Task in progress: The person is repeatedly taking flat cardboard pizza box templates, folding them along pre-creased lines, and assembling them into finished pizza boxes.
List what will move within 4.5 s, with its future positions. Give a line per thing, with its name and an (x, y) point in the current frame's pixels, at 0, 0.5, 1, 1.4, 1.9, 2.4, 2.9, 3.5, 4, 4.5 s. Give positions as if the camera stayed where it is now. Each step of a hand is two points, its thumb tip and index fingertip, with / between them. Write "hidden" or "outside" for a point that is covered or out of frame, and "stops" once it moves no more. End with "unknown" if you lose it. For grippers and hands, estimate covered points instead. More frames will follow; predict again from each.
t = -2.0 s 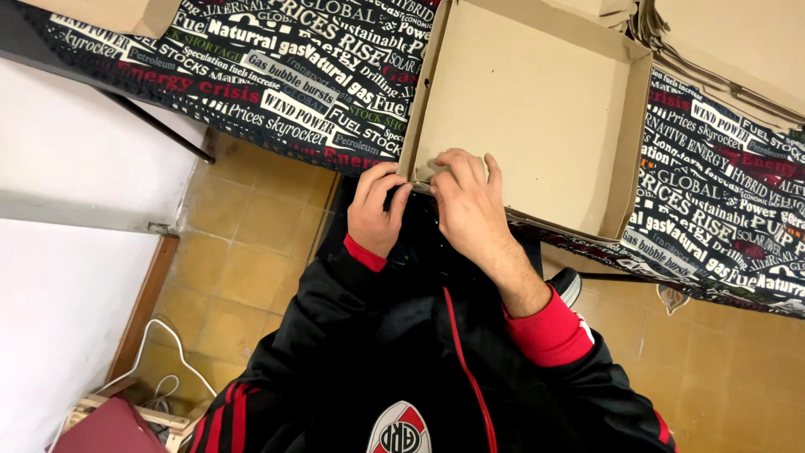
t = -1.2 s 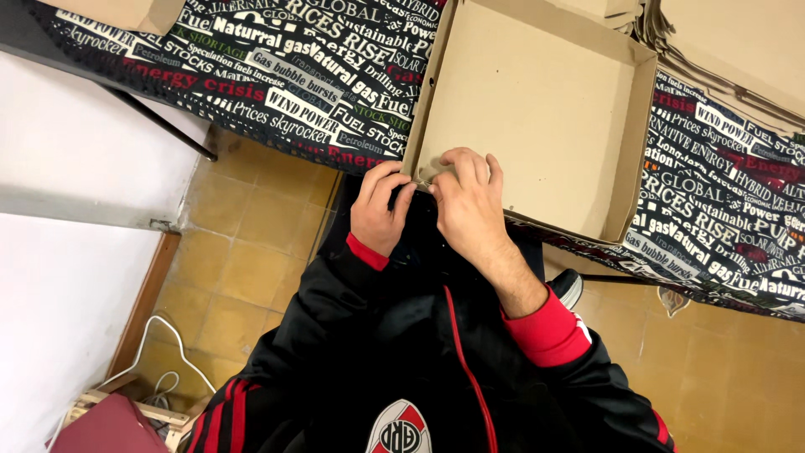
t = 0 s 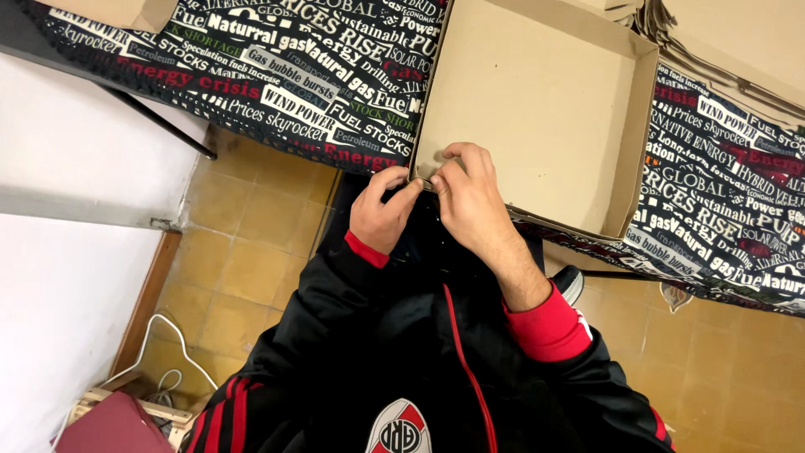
cardboard pizza box lid: (533, 111) (537, 112) (539, 113) (537, 116) (532, 118) (465, 118) stops
left hand: (416, 185)/(419, 180) (414, 185)/(425, 181) (413, 178)/(410, 173) (382, 170)/(380, 161) (402, 185)/(408, 183) (367, 183)/(353, 162) (368, 182)/(357, 166) (373, 187)/(363, 169) (371, 186)/(363, 169) (373, 230)/(373, 218)
right hand: (434, 175)/(442, 182) (440, 182)/(445, 184) (442, 189)/(443, 166) (433, 191)/(432, 185) (428, 198)/(430, 194) (417, 230)/(436, 218) (435, 244)/(430, 238) (414, 245)/(421, 246) (413, 246)/(420, 245) (413, 243)/(415, 240)

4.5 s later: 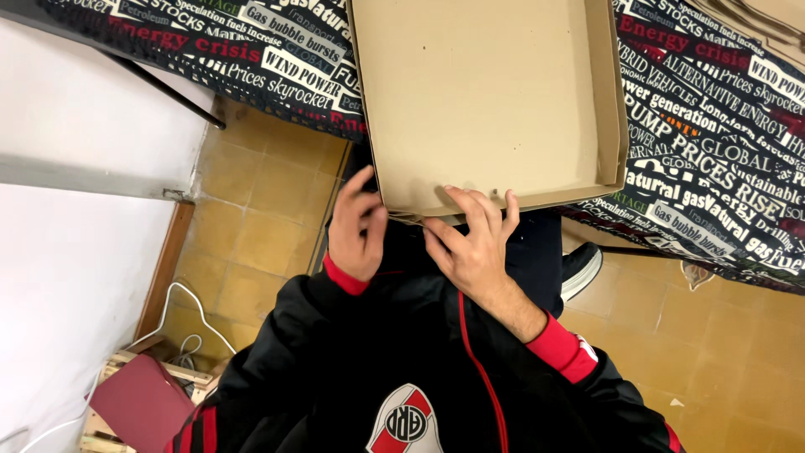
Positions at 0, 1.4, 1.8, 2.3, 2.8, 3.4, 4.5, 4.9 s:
cardboard pizza box lid: (484, 88) (502, 83) (503, 83) (514, 85) stops
left hand: (382, 208)/(381, 195) (396, 204)/(394, 206) (402, 203)/(399, 202) (406, 198)/(400, 197) (400, 192)/(387, 189) (389, 187)/(379, 180) (406, 208)/(393, 186) (391, 188)/(379, 179)
right hand: (424, 222)/(426, 219) (423, 206)/(427, 206) (425, 205)/(427, 203) (422, 202)/(422, 199) (434, 191)/(437, 191) (432, 200)/(444, 199) (434, 194)/(439, 191) (428, 189)/(434, 187)

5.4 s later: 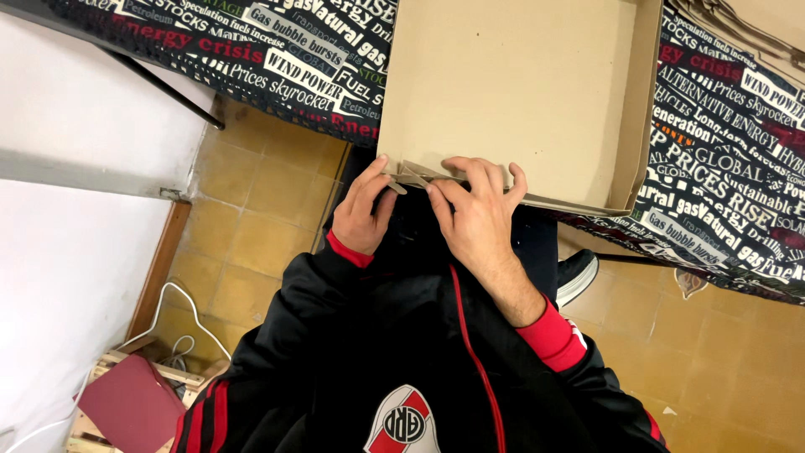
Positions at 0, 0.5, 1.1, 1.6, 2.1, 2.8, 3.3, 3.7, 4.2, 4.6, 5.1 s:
cardboard pizza box lid: (519, 84) (521, 84) (525, 84) (521, 84) (521, 86) (528, 85) (528, 86) (525, 86) (529, 85) (529, 83) (435, 88)
left hand: (393, 189)/(390, 174) (403, 182)/(404, 175) (407, 182)/(415, 176) (396, 186)/(393, 161) (396, 189)/(391, 163) (409, 182)/(417, 167) (412, 182)/(412, 178) (402, 177)/(400, 176) (412, 181)/(417, 174) (390, 174)/(399, 154) (322, 161)/(331, 137)
right hand: (431, 187)/(436, 189) (430, 190)/(437, 186) (432, 186)/(437, 188) (432, 186)/(437, 186) (431, 185)/(435, 184) (433, 185)/(437, 184) (433, 183)/(436, 184) (433, 183)/(438, 184) (434, 181)/(438, 182) (436, 182)/(449, 161) (410, 223)/(402, 224)

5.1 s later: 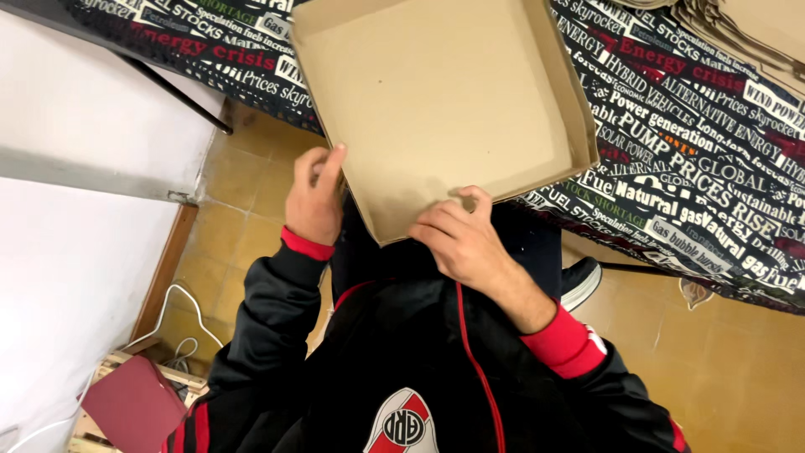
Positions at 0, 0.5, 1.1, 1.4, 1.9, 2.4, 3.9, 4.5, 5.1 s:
cardboard pizza box lid: (443, 101) (454, 102) (384, 104) (421, 81) (539, 98) (542, 95) (553, 95) (558, 94) (572, 84)
left hand: (331, 169)/(340, 146) (369, 180)/(387, 171) (371, 220)/(382, 219) (460, 207)/(472, 200) (477, 212)/(500, 196) (387, 171)/(387, 140) (416, 167)/(406, 136) (425, 175)/(418, 143) (436, 180)/(418, 141)
right hand: (416, 231)/(408, 232) (458, 232)/(447, 236) (481, 209)/(485, 197) (488, 218)/(491, 198) (562, 211)/(564, 206) (508, 206)/(499, 187) (503, 189)/(504, 183) (437, 156)/(425, 132) (440, 137)/(444, 139)

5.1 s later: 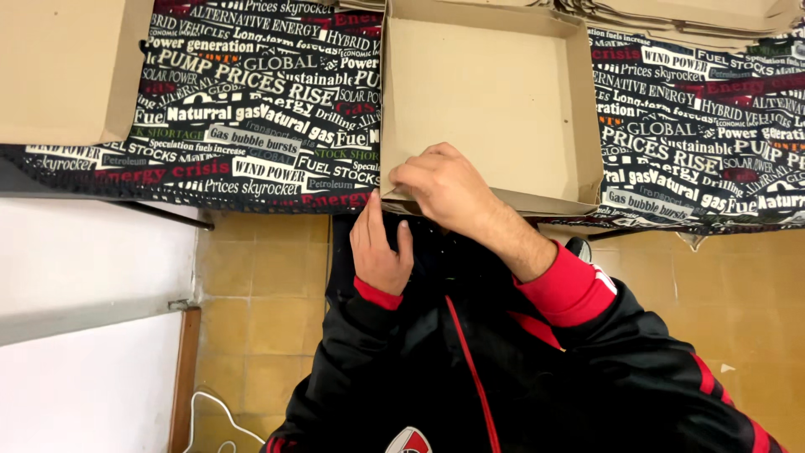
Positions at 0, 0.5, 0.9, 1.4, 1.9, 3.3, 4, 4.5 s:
cardboard pizza box lid: (485, 107) (509, 2) (631, 85) (505, 146) (496, 105) (494, 126) (55, 77) (9, 82)
cardboard pizza box base: hidden (481, 114) (481, 114) (481, 114) (481, 114) (504, 232) (253, 155) (117, 114)
left hand: (402, 221)/(375, 193) (410, 223)/(384, 194) (466, 257)/(422, 210) (397, 241)/(362, 212) (394, 195)/(382, 173) (402, 208)/(398, 190) (137, 204)/(131, 195) (110, 172)/(76, 206)
right hand: (392, 184)/(396, 185) (535, 42)/(552, 32) outside (632, 247)/(642, 246) (602, 200)/(608, 205) (600, 237)/(604, 214) (552, 222)/(574, 198) (541, 221)/(564, 203)

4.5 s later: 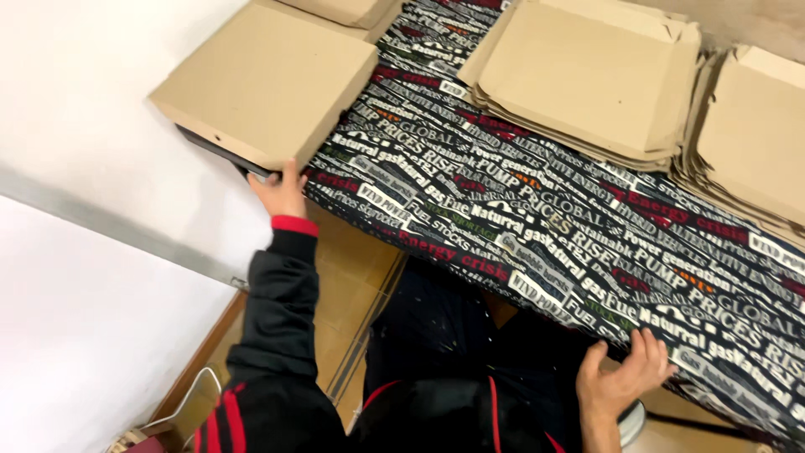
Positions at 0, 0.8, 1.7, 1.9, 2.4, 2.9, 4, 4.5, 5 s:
cardboard pizza box lid: (264, 86) (265, 52) (297, 75) stops
cardboard pizza box base: (314, 126) (329, 93) (328, 102) stops
flat cardboard box template: (585, 76) (585, 76) (585, 76) (585, 76) (671, 33) (663, 33) (658, 37) (653, 41) (649, 40)
flat cardboard box template with notches: (761, 138) (761, 138) (761, 138) (761, 138) (761, 138) outside outside stops
left hand: (290, 160)/(251, 173) (304, 109)/(284, 98) (564, 153)/(569, 142) (574, 142)/(576, 135) (569, 136)/(574, 128) (563, 138)/(573, 116) (560, 138)/(565, 115) (559, 143)/(560, 120) (556, 144)/(560, 122)
right hand: (608, 342)/(637, 334) (609, 346)/(636, 337) (713, 190)/(740, 182) (700, 192)/(734, 181) (696, 194)/(736, 176) (689, 195)/(733, 176) (703, 193)/(747, 177) (711, 194)/(736, 178) (721, 197)/(748, 175)

